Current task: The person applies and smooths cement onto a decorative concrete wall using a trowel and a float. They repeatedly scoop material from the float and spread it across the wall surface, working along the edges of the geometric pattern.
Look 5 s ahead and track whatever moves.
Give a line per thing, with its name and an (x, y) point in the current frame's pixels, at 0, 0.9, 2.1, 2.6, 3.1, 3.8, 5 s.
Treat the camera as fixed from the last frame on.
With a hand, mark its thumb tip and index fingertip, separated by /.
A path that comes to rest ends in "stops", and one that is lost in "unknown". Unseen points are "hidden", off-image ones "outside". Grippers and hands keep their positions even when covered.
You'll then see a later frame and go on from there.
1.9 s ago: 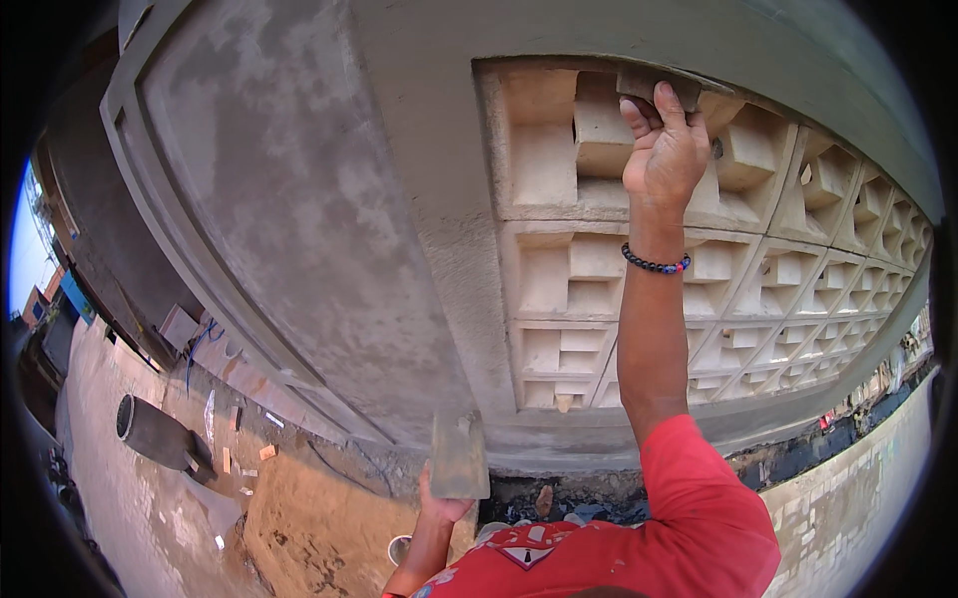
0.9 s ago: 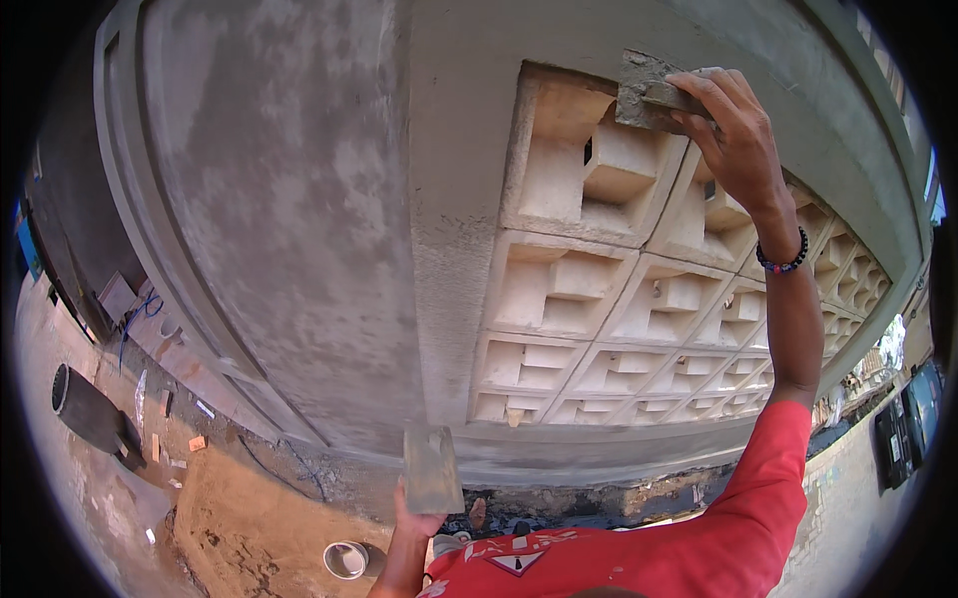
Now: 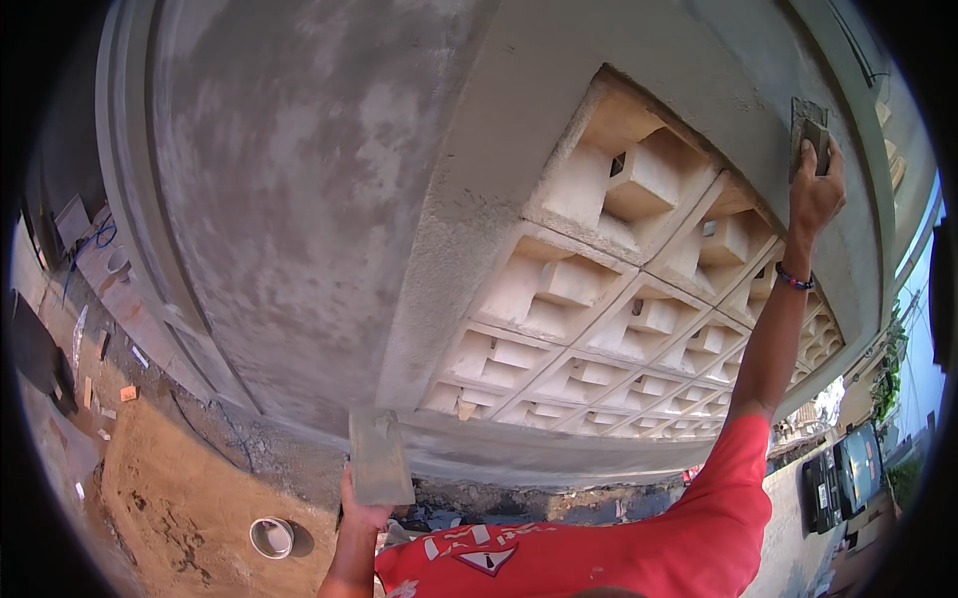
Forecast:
small cement-covered trowel: (810, 135) (606, 56) (800, 248) (525, 1) (785, 200) (787, 205) (634, 110)
large rectangular plastering float: (380, 457) (395, 447) (386, 442) (384, 446) (389, 444) (440, 437) (386, 461)
left hand: (352, 459)/(375, 446) (363, 446)/(389, 436) (360, 434)/(387, 427) (355, 446)/(381, 437) (356, 438)/(387, 430) (412, 428)/(440, 423) (355, 462)/(382, 450)
right hand: (803, 140)/(820, 129) (633, 79)/(647, 50) (802, 242)/(810, 248) (546, 30)/(561, 23) (786, 205)/(803, 206) (788, 209)/(799, 209) (638, 120)/(637, 117)

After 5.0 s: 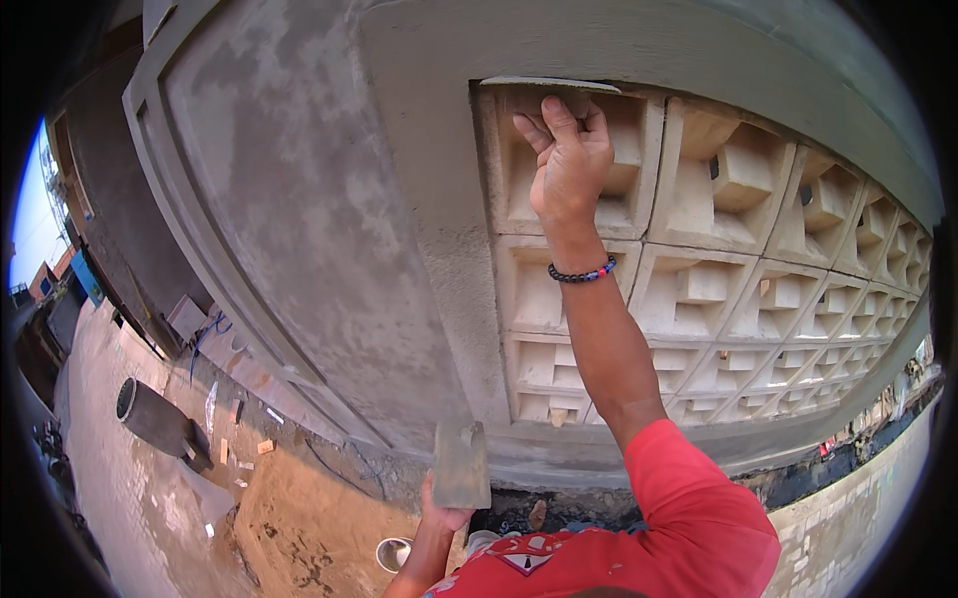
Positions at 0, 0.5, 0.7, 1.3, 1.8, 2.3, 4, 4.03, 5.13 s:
small cement-covered trowel: (549, 93) (761, 144) (686, 135) (528, 97) (696, 113) (811, 149) outside outside (708, 113)
large rectangular plastering float: (461, 465) (466, 464) (472, 462) (456, 471) (479, 465) (505, 463) (507, 476) (505, 476) (466, 472)
left hand: (434, 466)/(458, 455) (440, 463)/(465, 453) (447, 461)/(471, 452) (431, 472)/(452, 460) (457, 462)/(478, 450) (476, 467)/(501, 455) (476, 483)/(500, 469) (475, 483)/(500, 469) (430, 474)/(458, 461)
right hand: (553, 102)/(564, 96) (757, 146)/(760, 145) (694, 144)/(702, 136) (530, 102)/(544, 97) (706, 117)/(709, 115) (806, 160)/(819, 139) outside outside (716, 113)/(722, 109)

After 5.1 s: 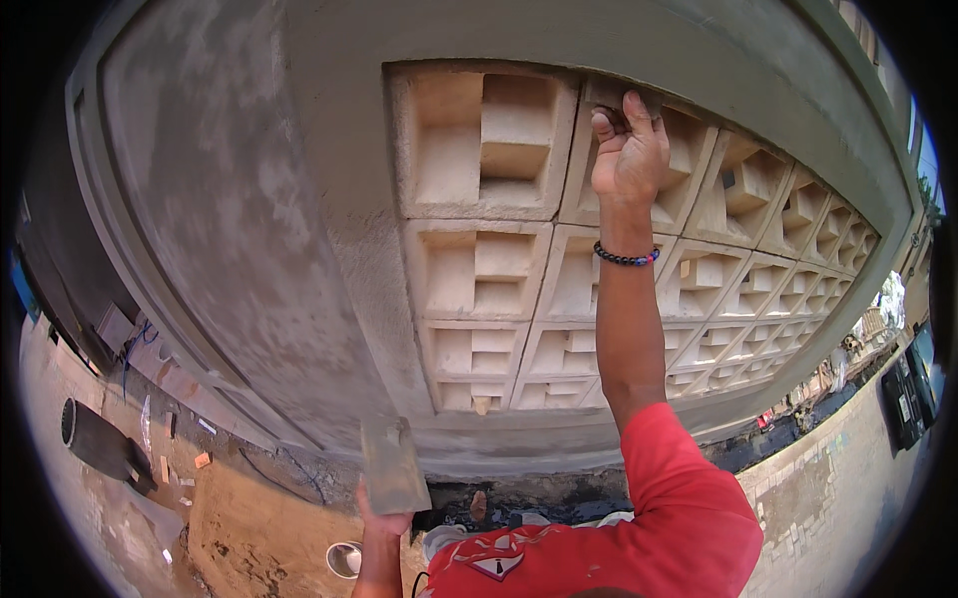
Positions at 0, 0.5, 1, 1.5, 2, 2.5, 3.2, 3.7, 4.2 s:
small cement-covered trowel: (623, 96) (785, 180) (675, 103) (782, 107) (838, 191) (676, 66) (629, 135) (416, 128) (414, 127)
large rectangular plastering float: (394, 466) (421, 449) (446, 448) (427, 446) (428, 436) (444, 428) (439, 440) (383, 471) (383, 460)
left hand: (359, 472)/(384, 456) (388, 452)/(415, 437) (420, 452)/(441, 437) (406, 446)/(421, 432) (407, 433)/(423, 422) (420, 423)/(440, 415) (405, 442)/(434, 431) (354, 480)/(379, 463) (354, 464)/(379, 451)
right hand: (631, 95)/(638, 92) (786, 181)/(790, 175) (692, 121)/(692, 92) (775, 102)/(793, 93) (841, 184)/(847, 187) (672, 84)/(693, 71) (640, 134)/(641, 102) (426, 129)/(434, 101) (411, 131)/(435, 99)

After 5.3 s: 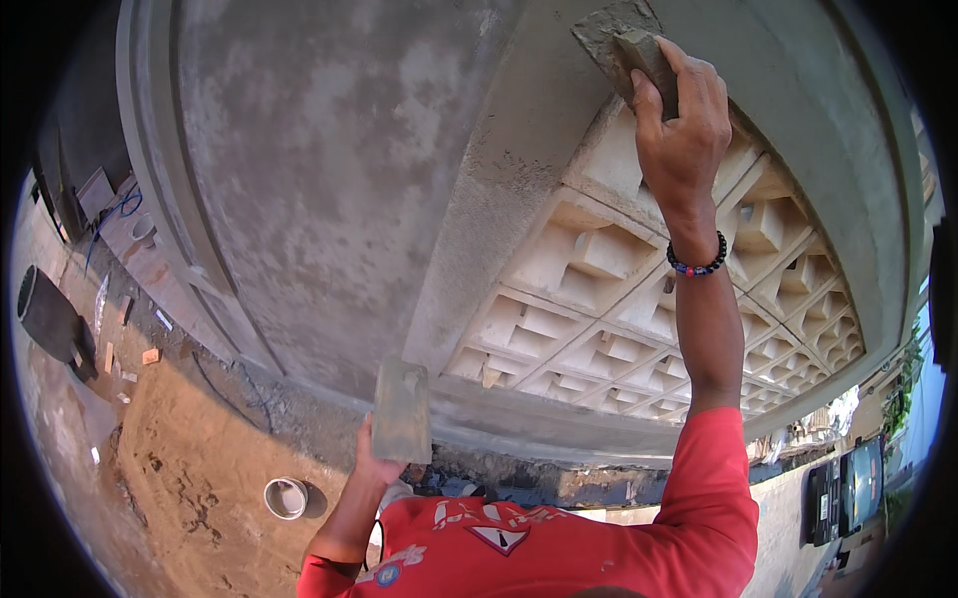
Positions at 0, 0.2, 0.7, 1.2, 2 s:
small cement-covered trowel: (629, 54) (530, 102) (639, 94) (583, 235) (638, 47)
right hand: (637, 78)/(646, 45) (554, 133)/(552, 94) (651, 101)/(652, 85) (583, 236)/(598, 211) (656, 65)/(662, 27)

